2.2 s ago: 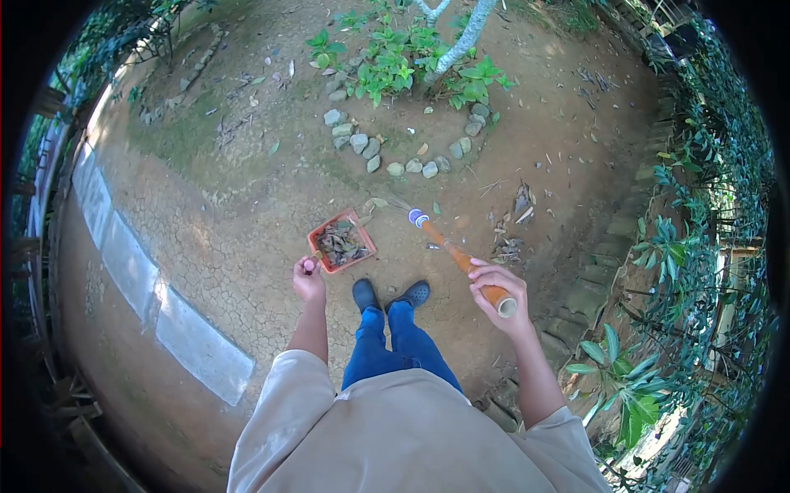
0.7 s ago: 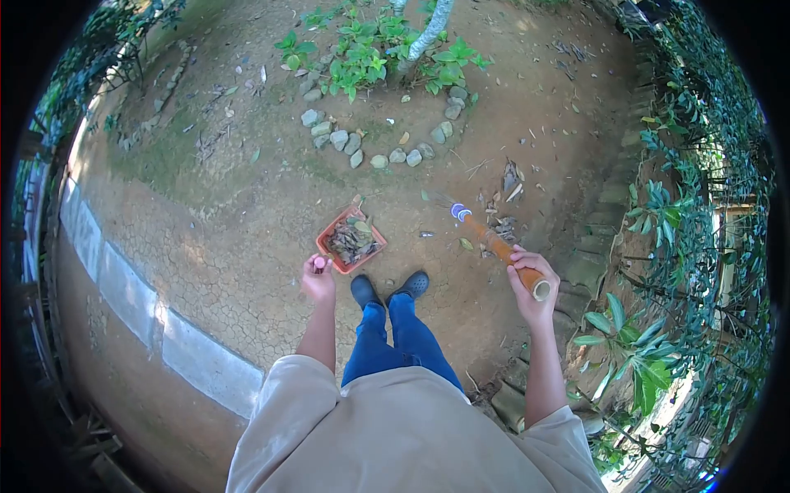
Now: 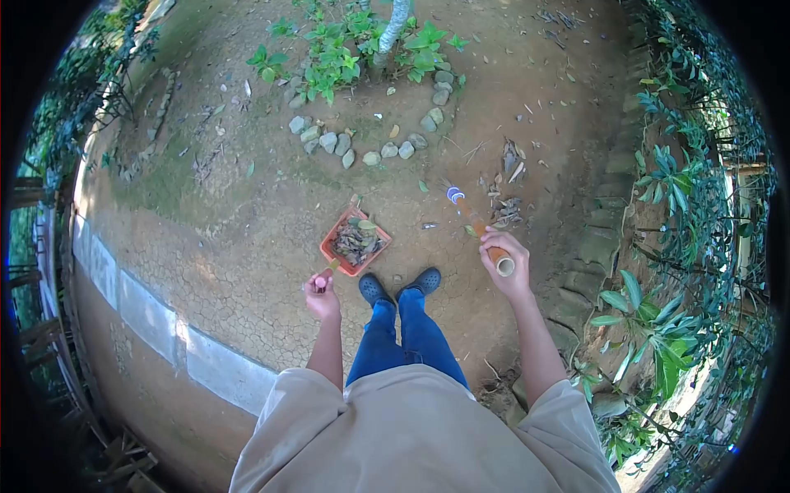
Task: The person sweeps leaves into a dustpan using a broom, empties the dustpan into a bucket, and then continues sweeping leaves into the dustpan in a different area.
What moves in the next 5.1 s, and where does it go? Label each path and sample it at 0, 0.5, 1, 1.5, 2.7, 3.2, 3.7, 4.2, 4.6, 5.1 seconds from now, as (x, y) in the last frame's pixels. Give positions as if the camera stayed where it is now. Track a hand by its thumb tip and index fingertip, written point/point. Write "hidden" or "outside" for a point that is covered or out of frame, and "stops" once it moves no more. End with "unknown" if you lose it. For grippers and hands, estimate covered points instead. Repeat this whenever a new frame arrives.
orange long-handled dustpan: (353, 244) (350, 243) (342, 247) (331, 254) (346, 256) (382, 246) (382, 245) (402, 241) (430, 238) (440, 235)
bamboo-handled stick broom: (472, 218) (432, 245) (394, 264) (404, 260) (460, 270) (472, 279) (488, 275) (528, 275) (538, 276) (558, 281)
bunch of dry leaves: (355, 242) (352, 241) (343, 244) (332, 254) (347, 257) (383, 244) (383, 243) (404, 240) (430, 236) (442, 235)
left hand: (331, 280)/(318, 275) (329, 285)/(317, 281) (331, 292)/(321, 288) (316, 294)/(307, 290) (325, 290)/(315, 285) (362, 273)/(352, 265) (360, 274)/(351, 268) (378, 268)/(369, 260) (409, 263)/(400, 255) (418, 261)/(410, 253)
right hand: (483, 250)/(488, 247) (476, 285)/(482, 283) (434, 302)/(435, 300) (441, 299)/(444, 297) (489, 308)/(495, 307) (497, 315)/(502, 313) (526, 320)/(535, 321) (552, 316)/(560, 316) (546, 314)/(552, 313) (581, 326)/(590, 326)

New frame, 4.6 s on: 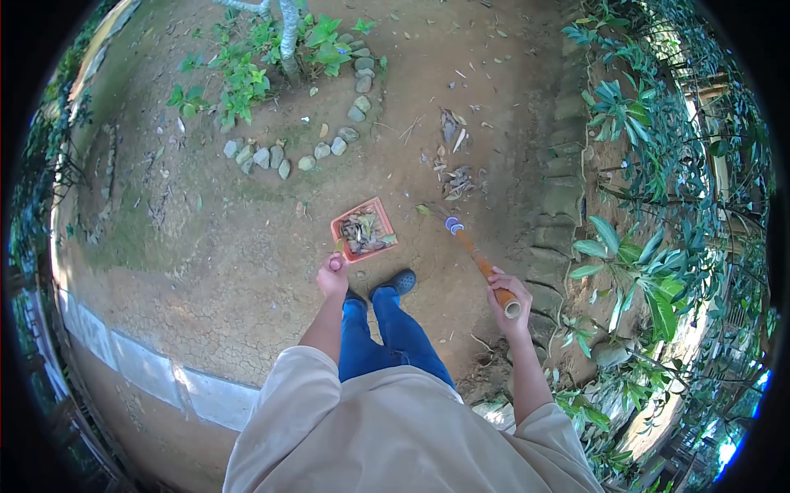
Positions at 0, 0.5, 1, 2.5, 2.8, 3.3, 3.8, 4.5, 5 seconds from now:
orange long-handled dustpan: (362, 232) (373, 227) (399, 216) (409, 220) (413, 221) (433, 221) (435, 223) (404, 221) (350, 190)
bamboo-handled stick broom: (472, 249) (495, 250) (533, 242) (506, 272) (526, 280) (542, 283) (533, 291) (558, 259) (491, 153)
bunch of dry leaves: (362, 230) (374, 226) (400, 215) (410, 221) (415, 222) (437, 222) (437, 224) (409, 221) (353, 187)
left hand: (346, 262)/(336, 256) (355, 259)/(346, 251) (376, 246)/(367, 238) (386, 240)/(379, 232) (384, 239)/(379, 232) (403, 234)/(400, 226) (404, 237)/(401, 228) (351, 228)/(342, 222) (304, 228)/(293, 227)
right hand: (490, 290)/(496, 287) (534, 296)/(543, 294) (545, 276)/(553, 276) (526, 321)/(535, 320) (539, 332)/(549, 333) (537, 317)/(543, 317) (543, 343)/(551, 343) (568, 298)/(577, 300) (518, 199)/(528, 196)

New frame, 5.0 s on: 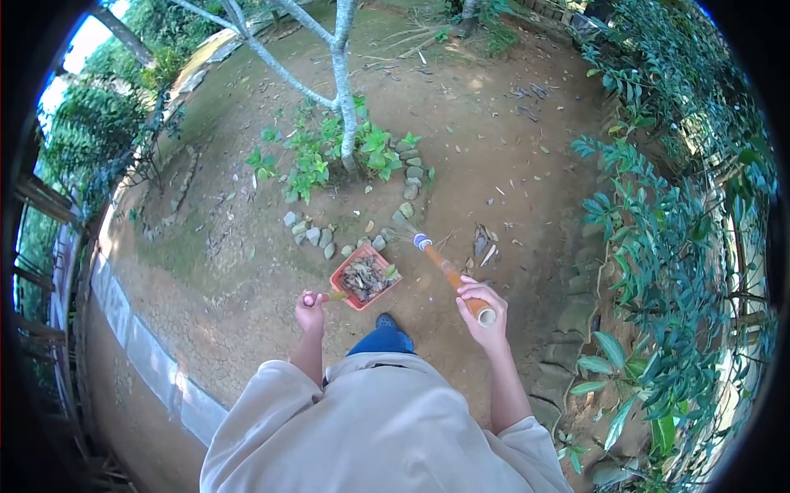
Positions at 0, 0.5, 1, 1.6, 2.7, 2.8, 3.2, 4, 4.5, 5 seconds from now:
orange long-handled dustpan: (363, 279) (331, 270) (326, 282) (333, 287) (325, 310) (319, 317) (301, 327) (302, 337) (303, 340) (310, 351)
bamboo-handled stick broom: (441, 263) (387, 195) (371, 191) (348, 175) (335, 218) (329, 225) (319, 253) (305, 284) (306, 300) (302, 307)
bunch of dry leaves: (365, 277) (333, 269) (327, 280) (334, 286) (326, 309) (320, 317) (301, 326) (302, 336) (303, 338) (310, 350)
left hand: (320, 297)/(313, 294) (312, 294)/(304, 294) (309, 311)/(302, 313) (322, 321)/(314, 326) (318, 346)/(311, 351) (313, 349)/(306, 354) (304, 345)/(298, 350) (304, 355)/(296, 358) (306, 361)/(299, 364) (308, 375)/(302, 378)
right hand: (460, 300)/(466, 298) (410, 213)/(412, 208) (411, 190)/(414, 184) (369, 187)/(367, 182) (361, 221)/(359, 217) (362, 229)/(360, 225) (359, 263)/(354, 261) (351, 301)/(342, 300) (351, 296)/(346, 292) (342, 317)/(336, 315)

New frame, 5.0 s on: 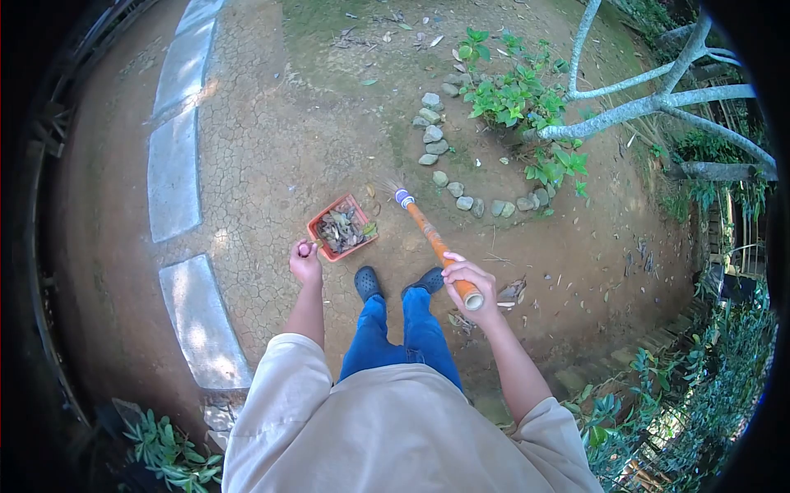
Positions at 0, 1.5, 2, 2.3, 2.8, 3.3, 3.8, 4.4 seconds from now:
orange long-handled dustpan: (341, 229) (335, 235) (335, 235) (343, 230) (409, 231) (481, 258) (518, 272) (518, 270)
bamboo-handled stick broom: (425, 227) (410, 229) (399, 243) (446, 248) (543, 293) (599, 341) (594, 351) (574, 344)
bunch of dry leaves: (342, 228) (337, 233) (336, 235) (345, 230) (411, 232) (482, 260) (517, 274) (517, 270)
left hand: (315, 245)/(305, 240) (309, 258)/(299, 253) (308, 257)/(299, 252) (311, 257)/(303, 253) (361, 241)/(352, 233) (448, 250)/(444, 238) (499, 258)/(501, 247) (509, 258)/(516, 251)
right hand: (447, 283)/(450, 280) (440, 283)/(444, 281) (439, 285)/(443, 283) (489, 300)/(498, 299) (561, 335)/(571, 336) (594, 364)/(600, 366) (579, 367)/(585, 368) (554, 373)/(561, 375)

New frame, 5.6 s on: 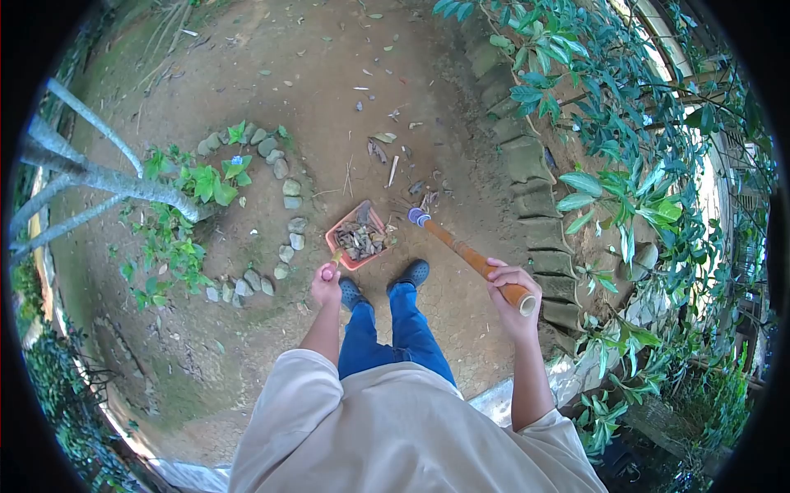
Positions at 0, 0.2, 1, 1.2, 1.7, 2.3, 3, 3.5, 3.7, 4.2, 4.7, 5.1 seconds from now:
orange long-handled dustpan: (357, 238) (358, 238) (352, 237) (349, 237) (348, 236) (366, 250) (487, 382) (510, 463) (515, 486) outside outside outside
bamboo-handled stick broom: (449, 240) (458, 234) (431, 259) (432, 254) (448, 266) (509, 341) (527, 480) outside outside outside outside outside
bunch of dry leaves: (359, 238) (360, 238) (355, 236) (352, 235) (350, 233) (370, 248) (491, 382) (511, 464) (516, 487) outside outside outside
left hand: (339, 272)/(329, 264) (338, 271)/(328, 261) (335, 267)/(328, 260) (329, 266)/(322, 259) (319, 259)/(311, 252) (327, 265)/(318, 254) (447, 377)/(445, 365) (514, 448)/(518, 441) (530, 470)/(535, 465) outside outside outside
right hand: (488, 285)/(496, 284) (492, 280)/(498, 279) (471, 304)/(478, 304) (480, 303)/(488, 303) (508, 318)/(521, 317) (549, 386)/(565, 390) (525, 489)/(535, 491) outside outside outside outside outside

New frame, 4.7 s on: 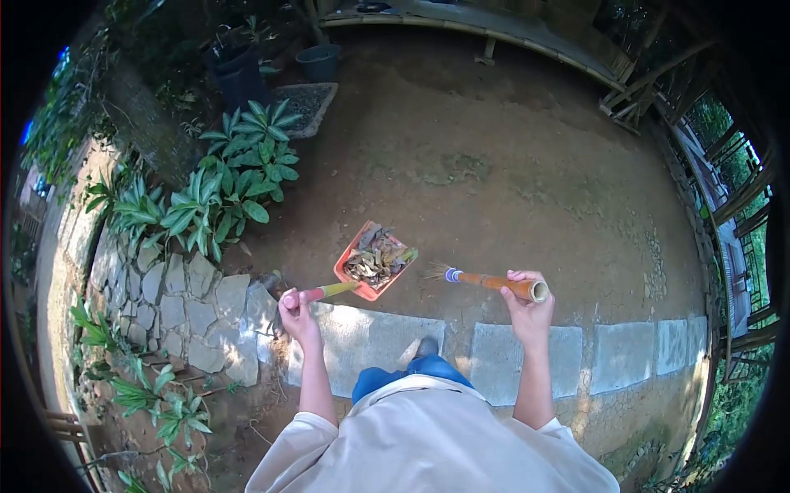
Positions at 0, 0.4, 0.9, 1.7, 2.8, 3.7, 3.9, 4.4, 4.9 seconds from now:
orange long-handled dustpan: (373, 263) (377, 179) (356, 112) (365, 45) (346, 12) (316, 4) (311, 6) (311, 1) outside
bamboo-handled stick broom: (478, 280) (462, 171) (414, 90) (405, 27) (374, 1) outside outside outside outside
bunch of dry leaves: (377, 259) (380, 175) (359, 110) (367, 42) (347, 11) (318, 4) (314, 6) (318, 3) outside
left hand: (302, 294)/(292, 289) (313, 207)/(304, 205) (309, 124)/(303, 122) (331, 48)/(326, 50) (324, 15)/(321, 16) (312, 7)/(311, 5) (312, 9)/(312, 7) (314, 5)/(315, 2) outside
right hand: (504, 289)/(515, 279) (484, 176)/(491, 165) (434, 91)/(439, 82) (415, 28)/(417, 23) outside outside outside outside outside

